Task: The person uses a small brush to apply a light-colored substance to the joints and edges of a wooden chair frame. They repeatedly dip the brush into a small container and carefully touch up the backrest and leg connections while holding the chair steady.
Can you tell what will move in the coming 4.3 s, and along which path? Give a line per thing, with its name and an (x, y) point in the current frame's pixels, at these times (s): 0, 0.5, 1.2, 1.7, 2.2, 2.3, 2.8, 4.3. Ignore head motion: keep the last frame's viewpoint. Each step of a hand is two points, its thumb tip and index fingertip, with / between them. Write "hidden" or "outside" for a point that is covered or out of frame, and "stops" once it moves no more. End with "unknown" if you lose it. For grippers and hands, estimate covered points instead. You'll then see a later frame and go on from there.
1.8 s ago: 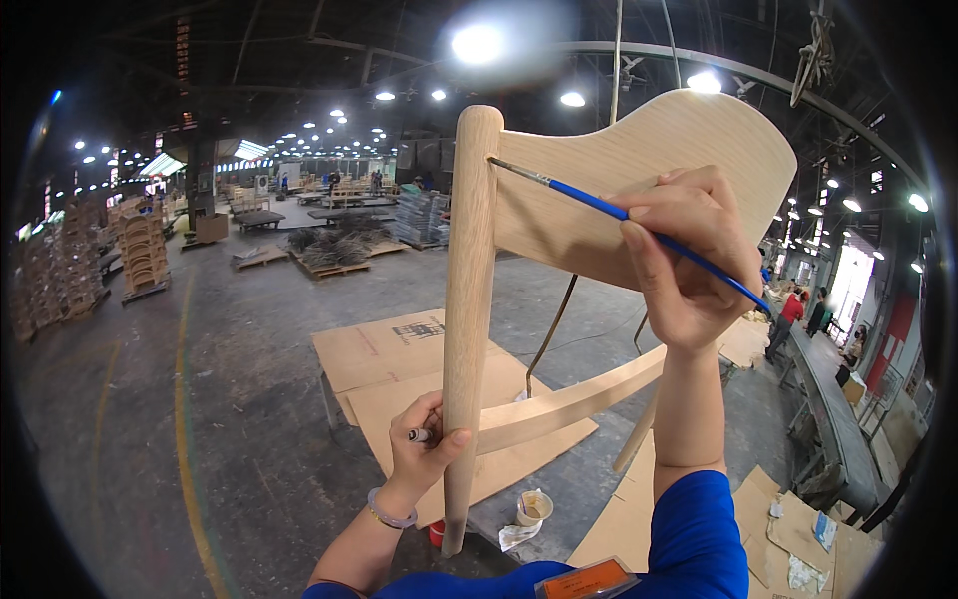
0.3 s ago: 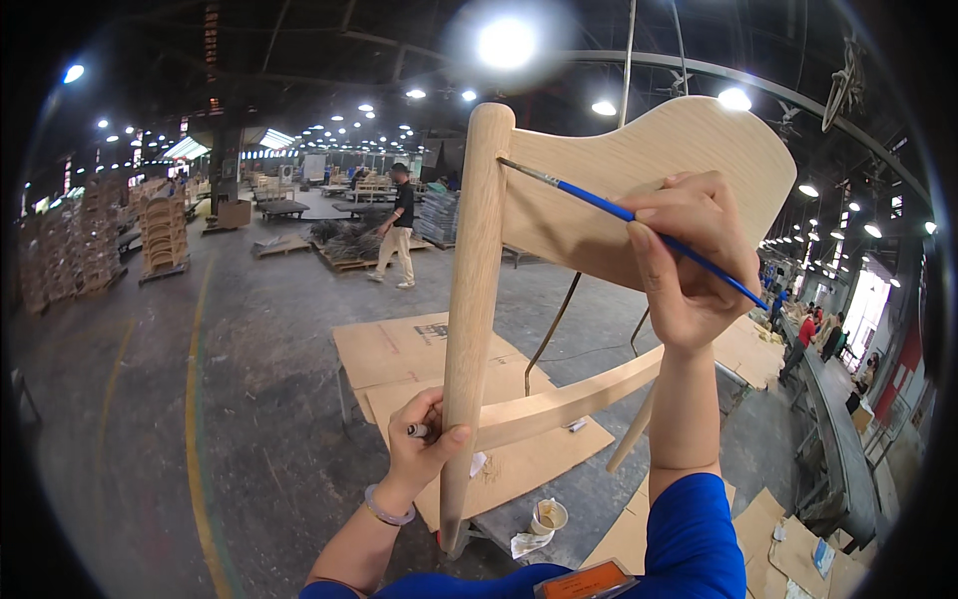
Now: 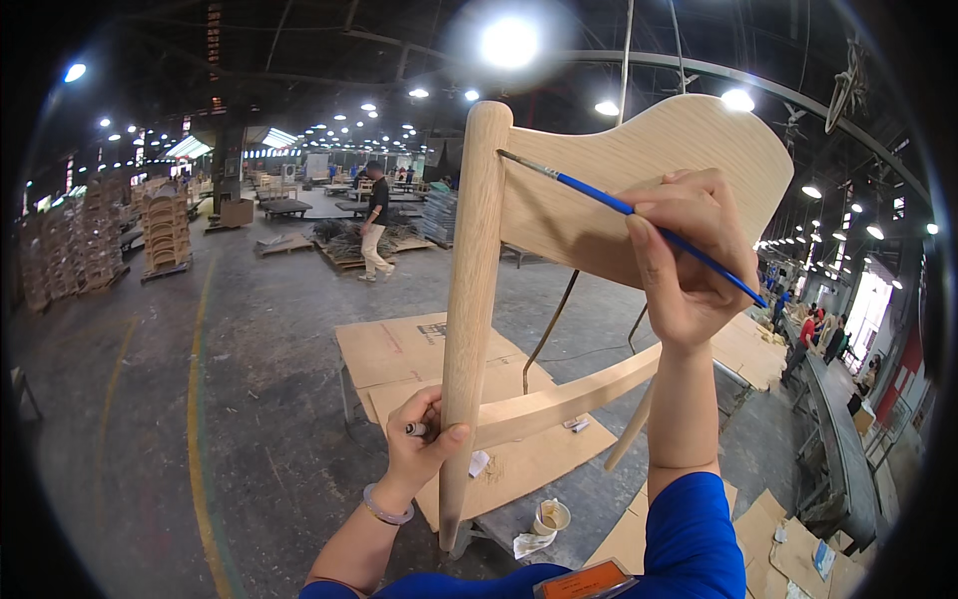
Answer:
wooden chair back frame: (591, 240) (581, 237) (564, 227) (496, 223) (547, 329) stops
small blue paintbrush: (629, 211) (625, 215) (672, 208) (767, 463) outside outside hidden outside
gray marker pen: (418, 428) (412, 430) (401, 430) hidden hidden hidden hidden outside
left hand: (466, 426)/(454, 388) (462, 427)/(448, 387) (448, 422)/(435, 389) (297, 195)/(322, 196) (373, 379)/(370, 354) (464, 490)/(463, 476) unknown
right hand: (628, 214)/(638, 211) (625, 222)/(636, 216) (699, 226)/(716, 206) (775, 486)/(778, 464) outside outside unknown

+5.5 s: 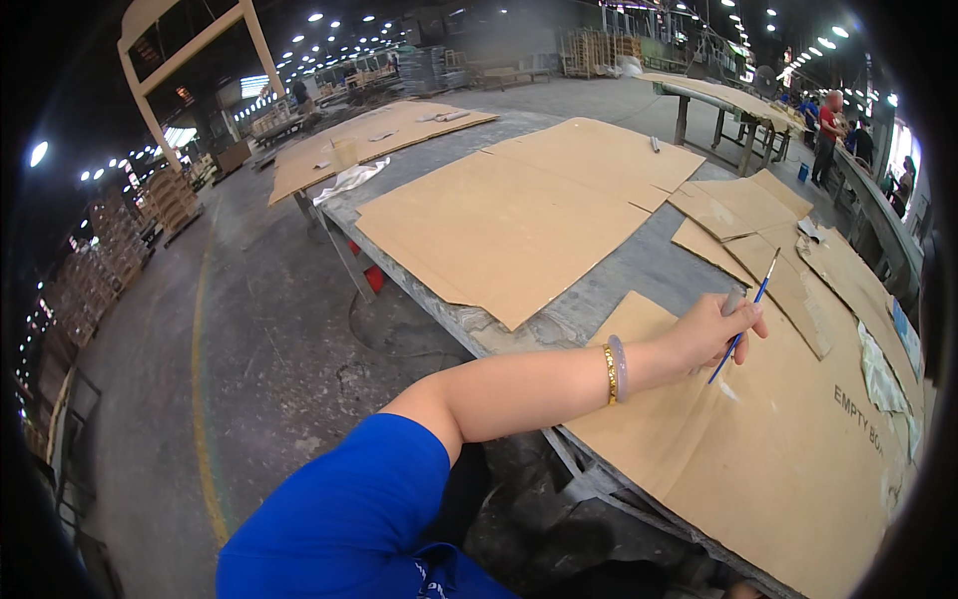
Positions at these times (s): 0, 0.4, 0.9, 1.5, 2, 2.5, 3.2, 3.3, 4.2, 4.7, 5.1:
small blue paintbrush: (747, 317) (745, 321) (742, 319) (738, 322) (740, 319) (729, 310) (733, 314) (735, 314) (734, 310) (730, 304) (731, 298)
gray marker pen: (732, 302) (730, 306) (719, 306) (719, 303) (719, 301) (715, 288) (717, 291) (719, 291) (718, 290) (710, 291) (712, 284)
left hand: (758, 304)/(755, 339) (760, 306)/(756, 337) (754, 306)/(752, 336) (753, 305)/(751, 335) (754, 304)/(751, 334) (742, 291)/(743, 316) (748, 296)/(747, 321) (749, 298)/(748, 323) (747, 295)/(747, 319) stops

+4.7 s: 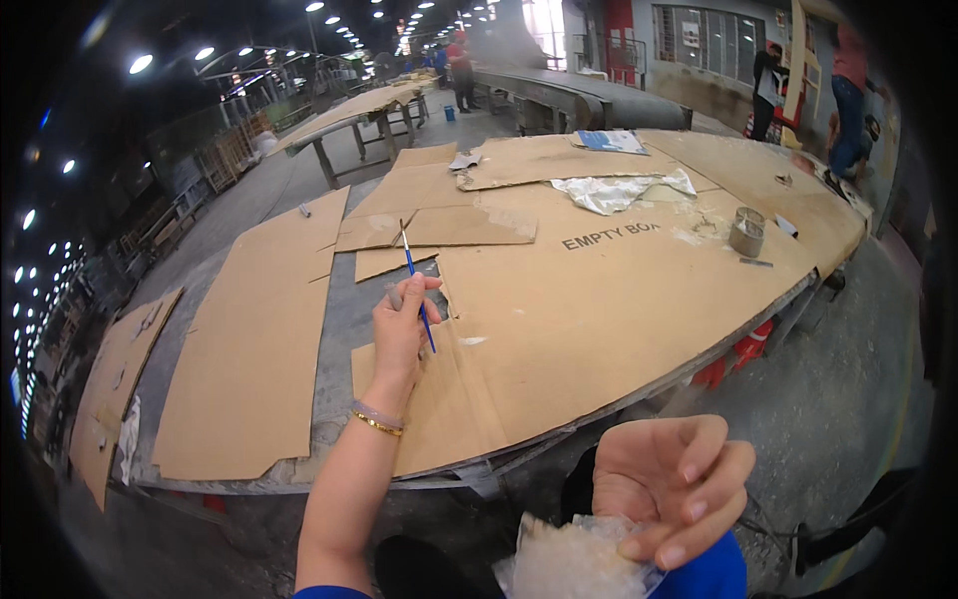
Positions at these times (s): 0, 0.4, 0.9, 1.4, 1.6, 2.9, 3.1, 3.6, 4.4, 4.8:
small blue paintbrush: (418, 291) (412, 287) (417, 288) (421, 281) (419, 281) (416, 279) (415, 279) (414, 279) (415, 278) (415, 269)
gray marker pen: (395, 298) (391, 294) (396, 297) (406, 288) stops
small plastic bags of pale filler: (576, 563) (571, 588) (563, 598) (471, 596) (449, 598) outside outside outside outside outside
right hand: (609, 557)/(619, 561) (592, 598)/outside outside outside outside outside outside outside outside outside

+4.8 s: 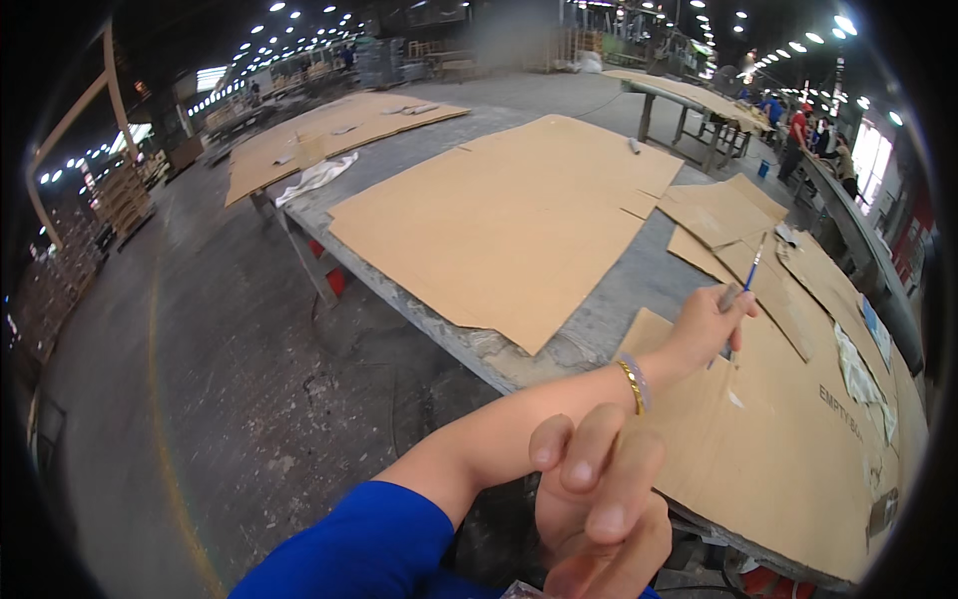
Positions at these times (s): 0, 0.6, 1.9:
small blue paintbrush: (741, 297) (708, 259) (95, 461)
gray marker pen: (728, 299) (682, 294) hidden
left hand: (750, 297)/(747, 320) (709, 266)/(727, 287) (95, 463)/(108, 470)

